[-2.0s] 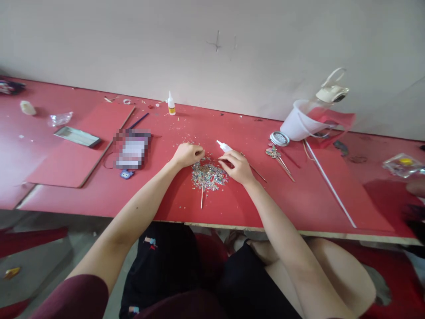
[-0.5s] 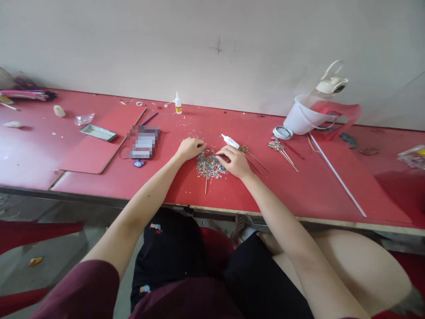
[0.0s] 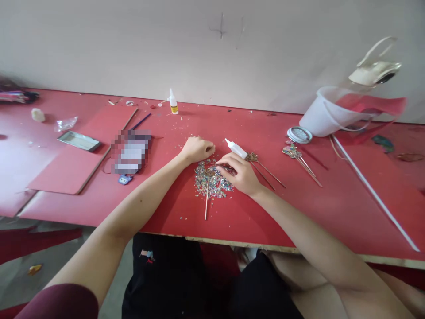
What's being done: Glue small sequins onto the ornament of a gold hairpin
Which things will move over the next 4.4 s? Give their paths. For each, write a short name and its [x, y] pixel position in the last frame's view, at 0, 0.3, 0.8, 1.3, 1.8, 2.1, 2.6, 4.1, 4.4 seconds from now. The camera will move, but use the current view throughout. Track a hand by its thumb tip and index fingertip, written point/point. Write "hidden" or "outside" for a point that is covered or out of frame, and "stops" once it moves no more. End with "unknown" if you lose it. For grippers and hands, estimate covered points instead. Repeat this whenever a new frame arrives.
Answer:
right hand: [219, 168]/[217, 167] [219, 169]/[216, 168] [220, 168]/[216, 168] [220, 175]/[214, 174] [220, 165]/[218, 168] [211, 167]/[210, 166] [211, 164]/[212, 167] [219, 162]/[220, 167] [212, 175]/[211, 174]

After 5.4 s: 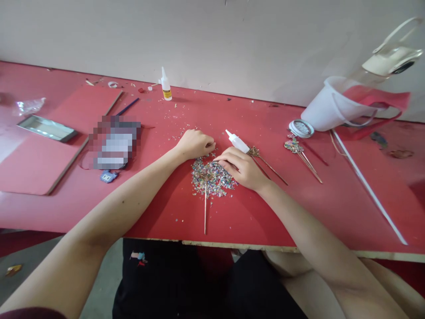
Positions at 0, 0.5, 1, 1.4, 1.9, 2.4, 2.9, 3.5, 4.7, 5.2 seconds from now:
left hand: [210, 143]/[205, 149] [212, 143]/[204, 149] [211, 143]/[204, 150] [211, 143]/[204, 149] [212, 143]/[204, 149] [210, 166]/[208, 165] [202, 183]/[209, 175] [203, 179]/[207, 176] [207, 160]/[211, 160] [209, 153]/[215, 151]
right hand: [221, 163]/[214, 165] [219, 168]/[218, 170] [220, 170]/[218, 169] [223, 169]/[220, 170] [223, 170]/[221, 172] [225, 169]/[223, 171] [224, 169]/[221, 170] stops

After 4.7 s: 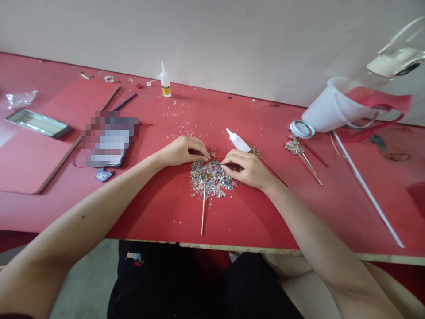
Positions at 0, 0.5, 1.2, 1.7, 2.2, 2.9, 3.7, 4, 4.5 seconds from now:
left hand: [207, 160]/[210, 160] [209, 153]/[215, 150] [209, 158]/[217, 147] [210, 159]/[217, 149] [209, 164]/[216, 158] [212, 157]/[208, 160] stops
right hand: [225, 167]/[224, 169] [225, 166]/[223, 167] [223, 163]/[219, 160] [223, 163]/[219, 160] [228, 164]/[227, 166] [226, 179]/[225, 181] [227, 184]/[226, 186] [227, 188]/[227, 190] [228, 189]/[227, 189]

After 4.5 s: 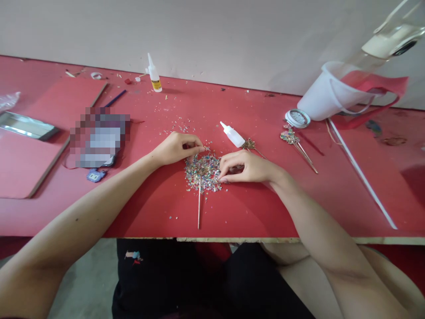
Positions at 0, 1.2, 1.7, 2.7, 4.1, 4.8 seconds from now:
right hand: [222, 182]/[222, 183] [222, 186]/[219, 186] [220, 186]/[217, 187] [221, 189]/[219, 191] [221, 199]/[218, 200] [215, 192]/[213, 194]

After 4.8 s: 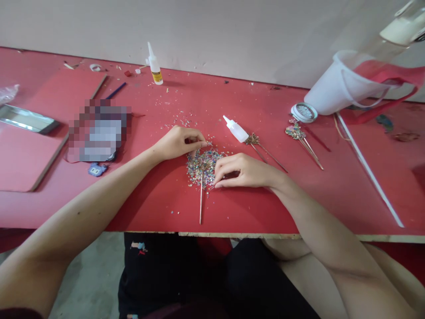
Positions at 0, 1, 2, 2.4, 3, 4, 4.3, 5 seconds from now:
left hand: [207, 145]/[203, 148] [207, 145]/[203, 149] [207, 145]/[204, 149] [207, 145]/[204, 149] [207, 145]/[204, 149] [205, 142]/[202, 145] [199, 137]/[195, 141] [197, 141]/[184, 149]
right hand: [217, 188]/[215, 189] [217, 180]/[216, 183] [222, 175]/[222, 177] [221, 174]/[220, 177] [219, 176]/[218, 178] [220, 173]/[216, 172] [223, 179]/[218, 176] [214, 178]/[214, 174]

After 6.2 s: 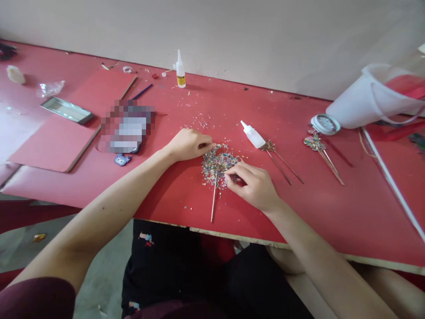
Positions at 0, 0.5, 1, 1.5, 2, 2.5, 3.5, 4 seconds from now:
right hand: [228, 177]/[227, 178] [225, 179]/[223, 178] [225, 178]/[222, 177] [223, 177]/[219, 175] [225, 177]/[220, 175] [239, 168]/[234, 165] [243, 163]/[238, 161] [233, 174]/[229, 171]

